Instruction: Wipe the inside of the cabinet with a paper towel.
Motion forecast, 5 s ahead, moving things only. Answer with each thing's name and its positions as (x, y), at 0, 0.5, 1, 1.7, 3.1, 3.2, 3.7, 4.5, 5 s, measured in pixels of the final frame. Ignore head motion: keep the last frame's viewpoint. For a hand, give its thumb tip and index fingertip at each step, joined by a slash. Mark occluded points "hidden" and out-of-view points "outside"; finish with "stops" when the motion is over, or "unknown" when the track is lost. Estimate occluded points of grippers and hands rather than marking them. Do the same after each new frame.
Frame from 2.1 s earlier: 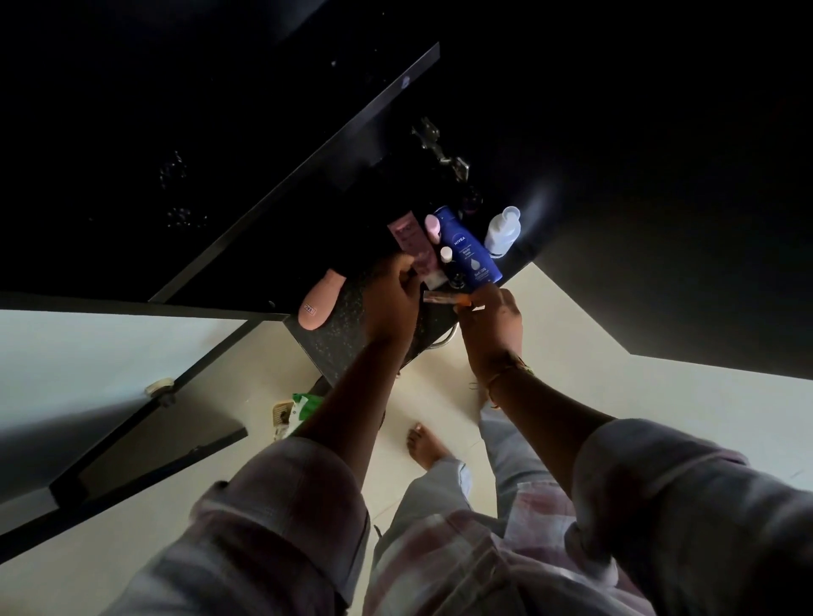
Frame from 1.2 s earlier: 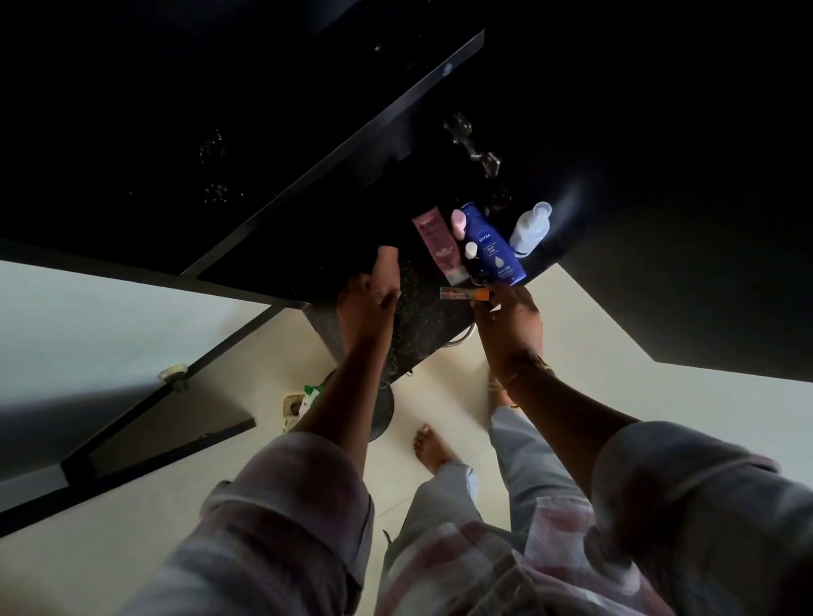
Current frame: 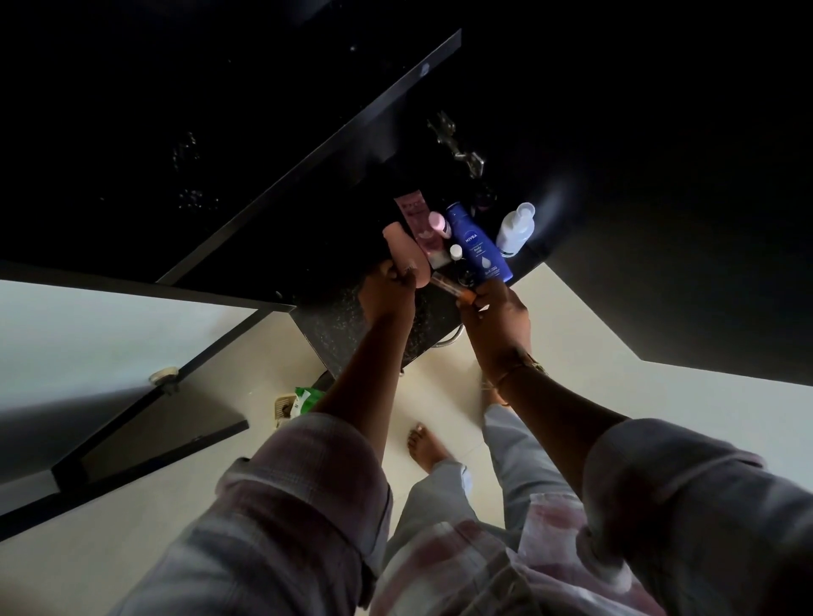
crumpled paper towel: hidden hidden hidden (259, 482) (275, 448) (263, 453) (308, 468) (402, 297) (388, 317)
left hand: (412, 270)/(400, 266) (416, 270)/(395, 248) (393, 284)/(388, 260) (342, 425)/(347, 423) (303, 467)/(297, 449) (291, 466)/(280, 447) (322, 470)/(310, 456) (360, 381)/(336, 332) (342, 393)/(320, 344)
right hand: (463, 302)/(476, 297) (460, 310)/(476, 300) (458, 312)/(475, 298) (345, 409)/(353, 398) (325, 492)/(316, 459) (319, 490)/(310, 457) (316, 466)/(305, 432) (422, 331)/(419, 298) (400, 342)/(396, 322)

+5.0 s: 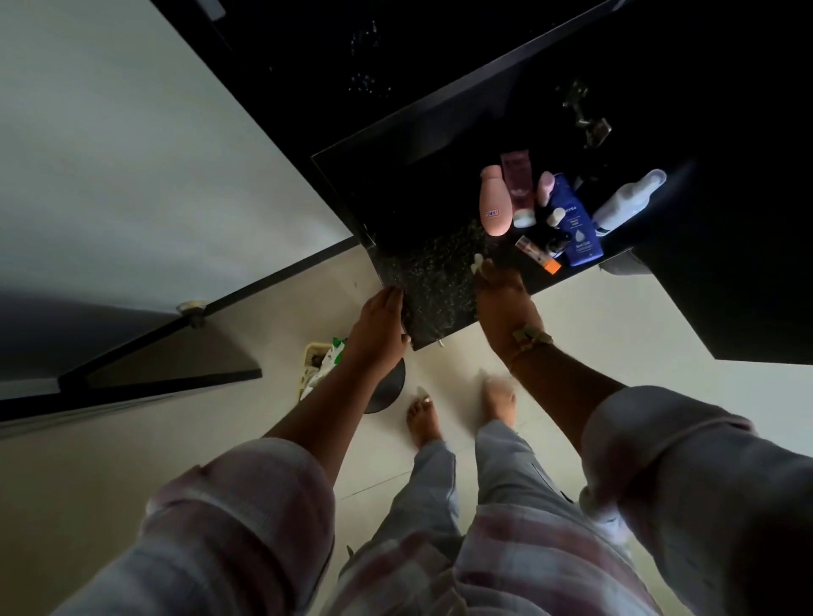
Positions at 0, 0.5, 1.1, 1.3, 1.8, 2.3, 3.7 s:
crumpled paper towel: (479, 264) (493, 276) (477, 289) (513, 266) (510, 267) (412, 306) (468, 216)
left hand: (409, 334)/(397, 283) (409, 331)/(407, 282) (400, 324)/(409, 279) (403, 324)/(411, 283) (405, 326)/(413, 284) (367, 320)/(373, 283) (424, 328)/(414, 288)
right hand: (480, 294)/(474, 276) (506, 292)/(506, 280) (477, 307)/(474, 290) (518, 287)/(518, 279) (512, 286)/(507, 278) (432, 324)/(418, 313) (473, 262)/(469, 239)

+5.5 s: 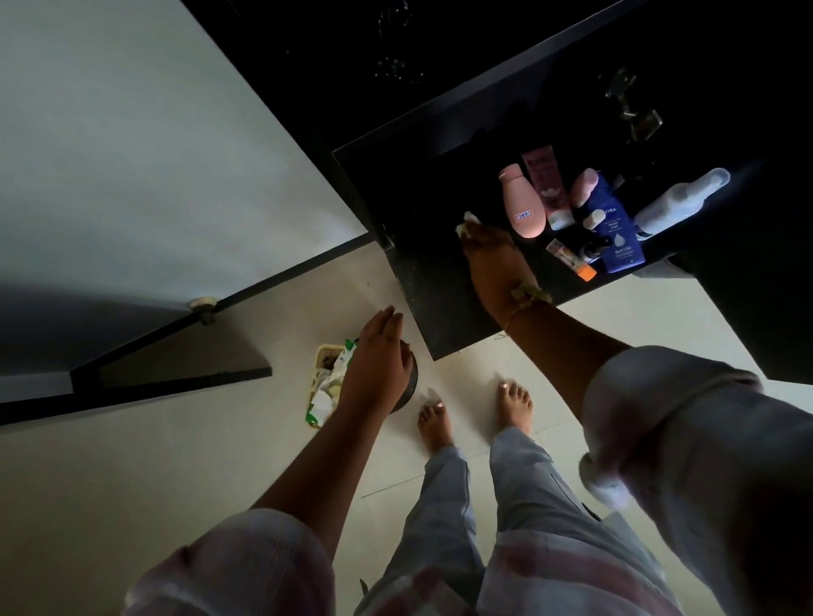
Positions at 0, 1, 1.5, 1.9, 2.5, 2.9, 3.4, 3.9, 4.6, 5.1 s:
crumpled paper towel: (466, 225) (439, 333) (438, 322) (533, 266) (503, 282) (435, 352) (511, 246) (444, 349) (315, 409) (331, 394)
green and white plastic packet: (330, 384) (330, 384) (330, 384) (330, 384) (330, 384) (330, 384) (330, 384) (330, 384) (298, 411) (335, 385)
left hand: (406, 339)/(397, 307) (419, 327)/(419, 283) (412, 313)/(431, 282) (411, 316)/(433, 284) (410, 318)/(434, 284) (412, 326)/(433, 288) (428, 323)/(439, 293) (432, 343)/(427, 303) (317, 428)/(315, 429) (318, 399)/(325, 396)
right hand: (462, 250)/(458, 235) (458, 358)/(445, 337) (464, 348)/(454, 336) (541, 287)/(532, 266) (499, 306)/(493, 288) (463, 382)/(445, 357) (507, 259)/(503, 247) (470, 363)/(445, 351) (339, 413)/(334, 403) (355, 412)/(350, 398)

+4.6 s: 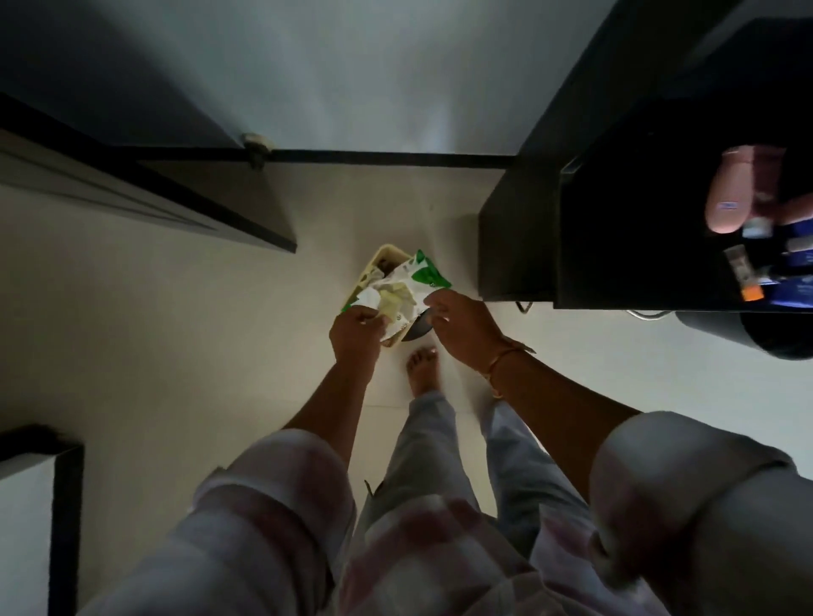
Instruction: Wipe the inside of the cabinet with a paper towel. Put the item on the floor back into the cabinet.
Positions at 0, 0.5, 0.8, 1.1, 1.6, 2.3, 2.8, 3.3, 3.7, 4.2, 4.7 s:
crumpled paper towel: (395, 302) (399, 296) (402, 295) (424, 332) (494, 454) hidden hidden hidden hidden hidden hidden
green and white plastic packet: (396, 296) (403, 293) (402, 288) (398, 272) stops
nail polish bottle with black cap: (770, 274) (770, 274) (770, 274) (770, 274) (770, 274) (770, 274) (770, 274) (775, 276) (779, 275) (777, 275) outside
left hand: (391, 322)/(386, 322) (382, 296)/(387, 295) (399, 300)/(397, 298) (468, 327)/(452, 313) (767, 442)/(758, 351) outside outside outside outside outside outside
right hand: (433, 317)/(425, 305) (436, 323)/(431, 308) (447, 322)/(445, 306) (510, 350)/(508, 326) (771, 437)/(797, 385) outside outside outside outside outside outside

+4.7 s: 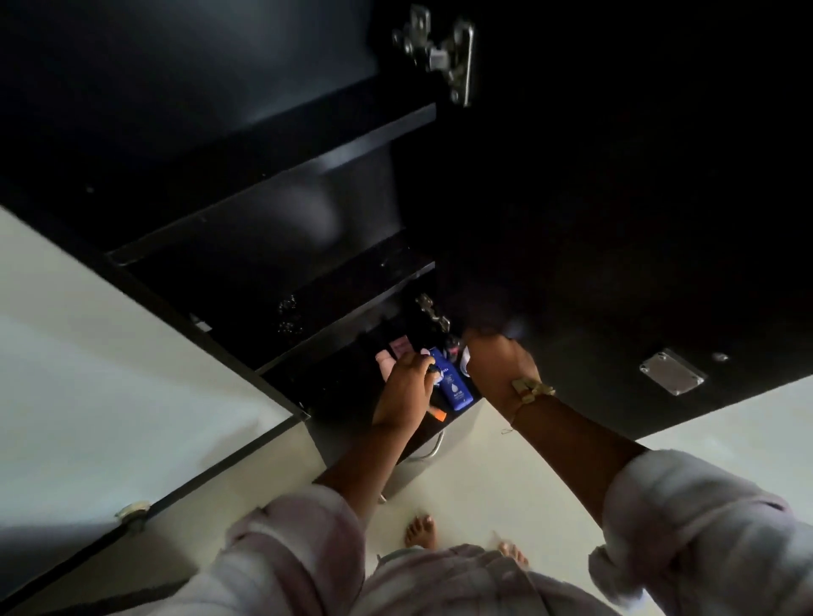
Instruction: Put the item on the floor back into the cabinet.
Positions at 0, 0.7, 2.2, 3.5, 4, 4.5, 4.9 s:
white spray bottle: (465, 359) (390, 178) outside outside stops
nail polish bottle with black cap: (433, 373) (305, 192) outside outside stops
left hand: (436, 373)/(432, 359) (285, 159)/(268, 118) outside (348, 239)/(354, 235) (410, 390)/(413, 389) (432, 396)/(421, 398) (435, 400)/(431, 413)
right hand: (474, 356)/(468, 350) (404, 77)/(401, 17) unknown

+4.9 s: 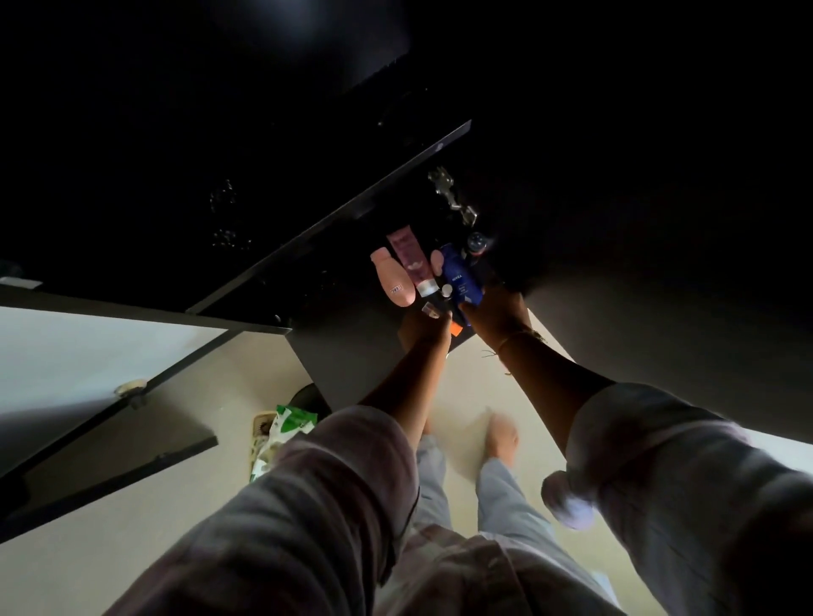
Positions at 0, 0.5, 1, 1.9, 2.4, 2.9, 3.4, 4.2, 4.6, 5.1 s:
small tube with orange cap: (442, 319) (437, 323) (440, 334) hidden hidden hidden outside outside hidden hidden
blue Nivea lotion bottle: (461, 276) (466, 282) (484, 295) hidden hidden outside outside outside hidden hidden
left hand: (448, 312)/(442, 326) (448, 318)/(442, 324) (449, 333)/(440, 322) unknown
right hand: (463, 305)/(476, 298) (471, 309)/(487, 300) (491, 333)/(507, 318) unknown

